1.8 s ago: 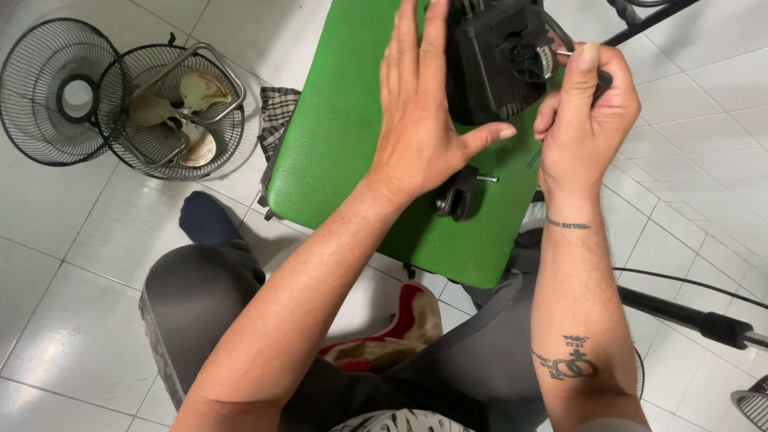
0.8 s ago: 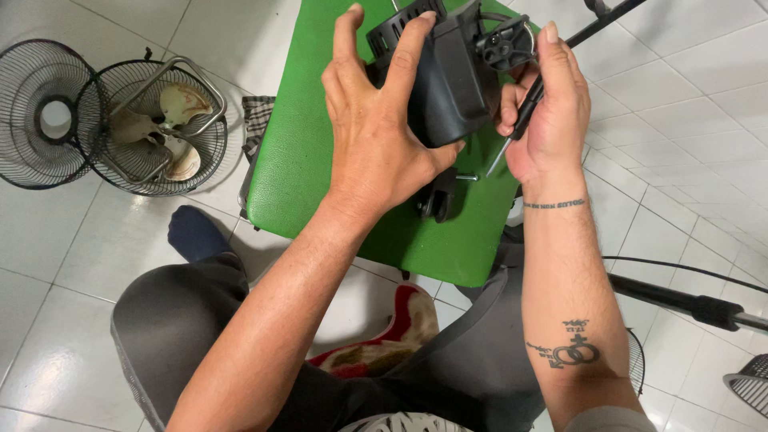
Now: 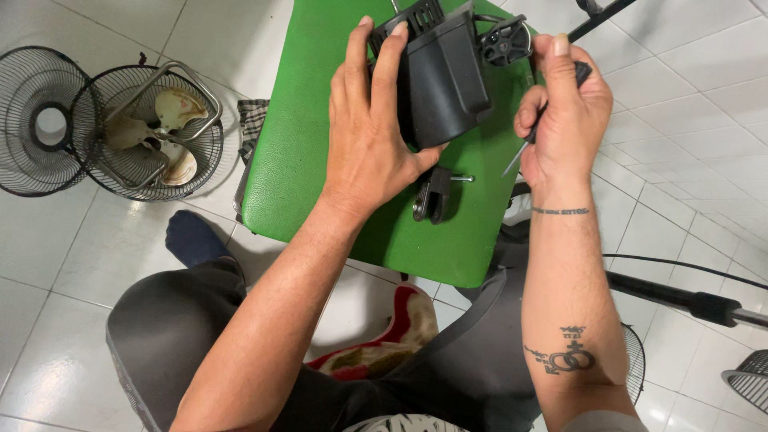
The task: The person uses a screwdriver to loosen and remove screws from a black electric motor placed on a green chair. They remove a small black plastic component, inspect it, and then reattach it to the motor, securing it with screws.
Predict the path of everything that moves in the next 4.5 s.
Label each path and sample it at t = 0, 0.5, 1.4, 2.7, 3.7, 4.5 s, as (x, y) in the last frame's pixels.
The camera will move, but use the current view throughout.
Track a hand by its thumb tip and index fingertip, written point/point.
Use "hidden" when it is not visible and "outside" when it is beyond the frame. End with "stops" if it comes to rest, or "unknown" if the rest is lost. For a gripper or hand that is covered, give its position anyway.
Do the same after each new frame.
black fan motor housing: (438, 77) (434, 77) (431, 76) (433, 81) (406, 110) (408, 107)
black-handled screwdriver: (540, 118) (603, 97) (548, 77) (529, 88) (545, 103) (523, 98)
small metal wire spring: (534, 34) (460, 113) stops
left hand: (439, 146)/(394, 27) (426, 149)/(383, 36) (429, 147)/(399, 40) (430, 148)/(390, 42) (389, 175)/(401, 57) (392, 170)/(401, 55)
right hand: (568, 42)/(544, 52) (580, 72)/(569, 83) (507, 52)/(512, 43) (513, 82)/(524, 87) (563, 124)/(562, 95) (519, 105)/(535, 91)

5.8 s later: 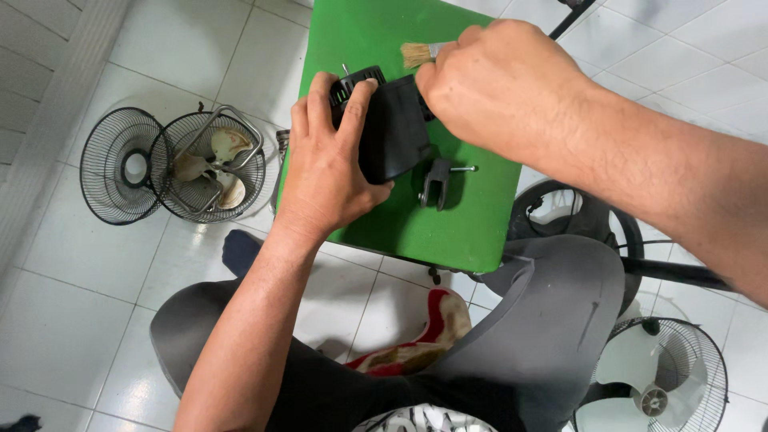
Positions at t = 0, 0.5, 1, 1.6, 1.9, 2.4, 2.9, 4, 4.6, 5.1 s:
black fan motor housing: (386, 126) (388, 131) (388, 138) (388, 145) (388, 142) (388, 138) (387, 136) (387, 140) (384, 135) (389, 142)
left hand: (380, 184)/(371, 80) (385, 191)/(367, 83) (383, 196)/(364, 87) (385, 206)/(364, 91) (384, 205)/(365, 90) stops
right hand: (465, 93)/(469, 88) (452, 105)/(453, 92) (445, 88)/(439, 81) (447, 97)/(443, 73) (454, 105)/(456, 94) (458, 100)/(462, 73) (455, 113)/(443, 80) (442, 111)/(450, 101) (445, 112)/(449, 103) (452, 104)/(454, 97)

